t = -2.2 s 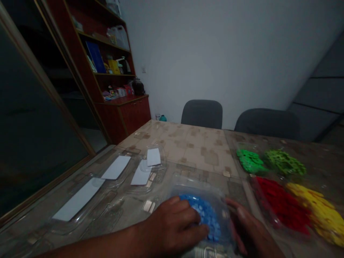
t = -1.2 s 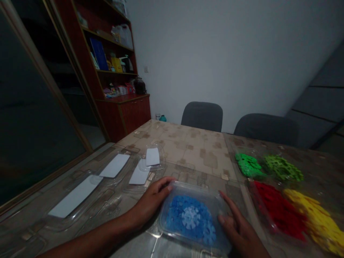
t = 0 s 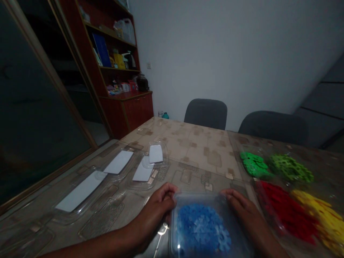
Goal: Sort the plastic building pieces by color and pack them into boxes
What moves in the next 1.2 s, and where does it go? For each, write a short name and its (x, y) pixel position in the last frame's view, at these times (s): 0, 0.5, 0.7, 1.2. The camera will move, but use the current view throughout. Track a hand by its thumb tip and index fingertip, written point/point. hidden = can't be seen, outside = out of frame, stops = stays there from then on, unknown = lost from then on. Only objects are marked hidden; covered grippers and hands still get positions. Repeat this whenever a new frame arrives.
left hand: (182, 198)/(178, 197) (180, 198)/(173, 202) (180, 197)/(172, 201) (178, 202)/(176, 190)
right hand: (224, 195)/(221, 198) (221, 194)/(220, 203) (223, 191)/(219, 202) (235, 204)/(223, 204)

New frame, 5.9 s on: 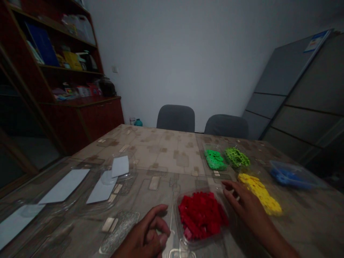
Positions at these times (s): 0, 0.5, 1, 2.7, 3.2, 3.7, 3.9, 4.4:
clear box of red pieces: (201, 216) (193, 215) (178, 228) (169, 228) stops
clear lid with printed label: (120, 166) (120, 166) (120, 166) (116, 166) (131, 167) (162, 193) (166, 199) (174, 208)
left hand: (167, 231)/(168, 209) (177, 211)/(174, 188) (163, 208)/(163, 196) (126, 180)/(125, 173) (111, 163)/(110, 169) (137, 186)/(134, 195) (141, 191)/(137, 200) (145, 198)/(143, 203)
right hand: (224, 192)/(219, 186) (211, 213)/(208, 197) (200, 213)/(194, 204) unknown

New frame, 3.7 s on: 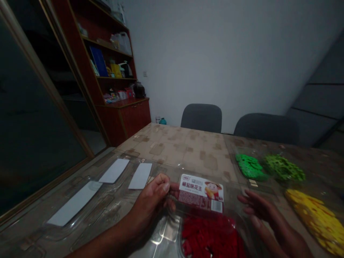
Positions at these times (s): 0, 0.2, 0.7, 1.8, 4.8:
clear box of red pieces: (212, 237) (212, 237) (212, 237) (216, 240) (218, 250)
clear lid with printed label: (200, 195) (205, 202) (213, 214) (215, 230) (218, 244)
left hand: (172, 181)/(169, 190) (176, 188)/(172, 195) (180, 195)/(176, 199) (186, 211)/(187, 193) (187, 211)/(183, 223)

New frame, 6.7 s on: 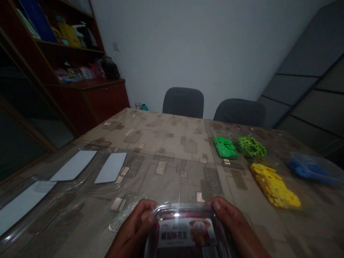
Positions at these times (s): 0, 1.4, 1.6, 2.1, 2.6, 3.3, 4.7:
clear box of red pieces: (187, 240) (187, 236) (187, 236) (186, 235) (187, 235) (187, 238) (187, 223)
clear lid with printed label: (187, 236) (187, 233) (187, 232) (186, 232) (187, 231) (187, 234) (188, 212)
left hand: (158, 208)/(159, 216) (158, 207)/(157, 214) (158, 210)/(155, 216) (158, 212)/(153, 215) (158, 207)/(165, 199) (155, 209)/(166, 201) (166, 249)/(182, 198)
right hand: (212, 199)/(211, 216) (210, 198)/(209, 217) (209, 198)/(207, 217) (210, 198)/(204, 215) (211, 200)/(207, 217) (214, 203)/(201, 208) (218, 232)/(210, 219)

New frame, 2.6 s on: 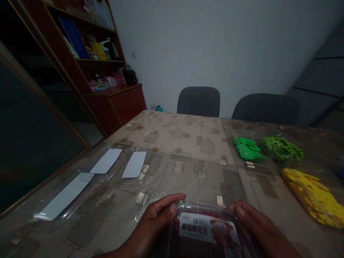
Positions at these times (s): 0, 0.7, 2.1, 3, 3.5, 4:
clear box of red pieces: (210, 238) (209, 241) (209, 226) (210, 211) stops
clear lid with printed label: (210, 234) (209, 237) (209, 214) (211, 202) stops
left hand: (178, 205)/(184, 198) (176, 207)/(185, 200) (188, 247)/(202, 199) (194, 236)/(205, 205) (189, 232)/(203, 204) (186, 204)/(190, 190)
right hand: (236, 205)/(230, 223) (238, 209)/(222, 212) (245, 241)/(235, 225) (247, 247)/(239, 231) (250, 248)/(239, 237) (243, 218)/(242, 208)

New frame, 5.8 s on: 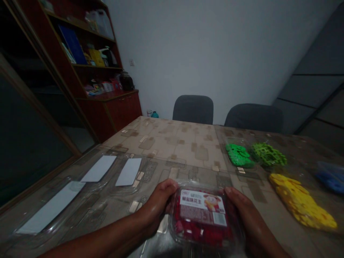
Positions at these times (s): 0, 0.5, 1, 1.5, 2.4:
clear box of red pieces: (204, 219) (206, 221) (209, 227) (206, 243) (206, 251)
clear lid with printed label: (203, 209) (205, 211) (207, 218) (206, 238) (206, 247)
left hand: (182, 184)/(177, 193) (184, 187)/(179, 194) (186, 197)/(180, 204) (183, 209)/(179, 221) (180, 217)/(180, 222)
right hand: (224, 187)/(222, 197) (224, 187)/(223, 196) (225, 191)/(222, 201) (226, 198)/(227, 219) (229, 208)/(226, 226)

